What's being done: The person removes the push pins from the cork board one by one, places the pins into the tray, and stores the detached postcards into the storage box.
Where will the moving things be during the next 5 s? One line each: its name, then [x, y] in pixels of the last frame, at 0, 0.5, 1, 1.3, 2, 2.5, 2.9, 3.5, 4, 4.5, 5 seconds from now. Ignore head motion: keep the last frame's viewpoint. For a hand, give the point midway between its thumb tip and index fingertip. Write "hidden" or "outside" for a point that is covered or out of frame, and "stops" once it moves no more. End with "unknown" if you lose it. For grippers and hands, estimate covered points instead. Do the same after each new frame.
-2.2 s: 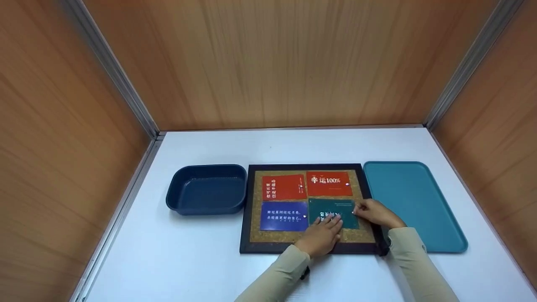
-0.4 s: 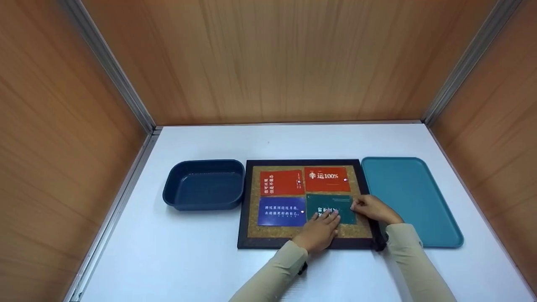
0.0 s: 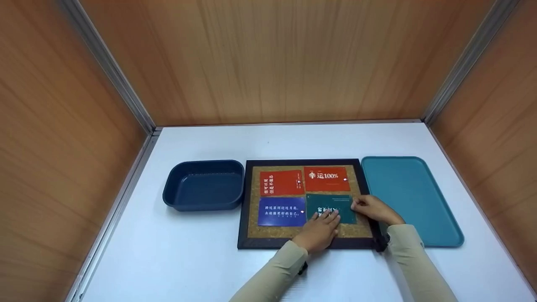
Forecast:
small round push pin: [352, 207] [353, 205] [355, 203] [359, 201] [376, 194] [388, 191] [394, 191] [400, 192] [402, 193] stops
right hand: [348, 208] [349, 207] [352, 204] [355, 203] [373, 193] [384, 190] [391, 191] [398, 193] [401, 195] stops

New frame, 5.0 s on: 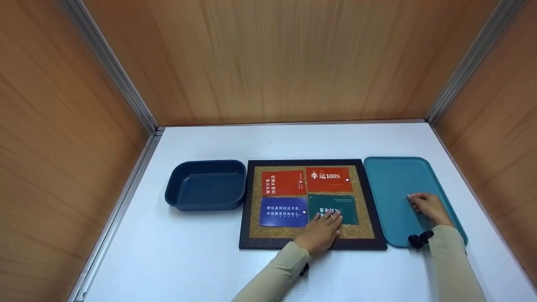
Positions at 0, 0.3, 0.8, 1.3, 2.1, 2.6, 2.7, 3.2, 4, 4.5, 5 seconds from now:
right hand: [405, 198] [405, 199] [405, 200] [404, 199] [406, 199] [406, 198] [407, 198] [406, 193] [386, 186] [373, 187] [365, 190]

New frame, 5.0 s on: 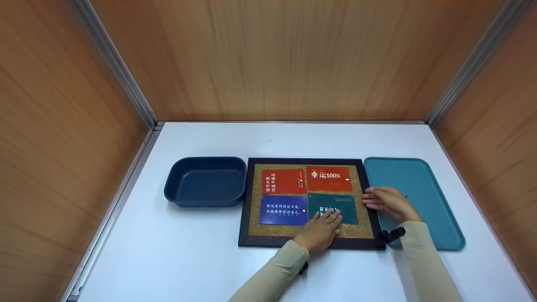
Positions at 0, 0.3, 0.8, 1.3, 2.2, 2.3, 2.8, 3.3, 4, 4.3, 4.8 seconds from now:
right hand: [365, 190] [361, 191] [356, 193] [356, 194] [355, 194] [355, 194] [352, 195] [349, 198] [348, 203] stops

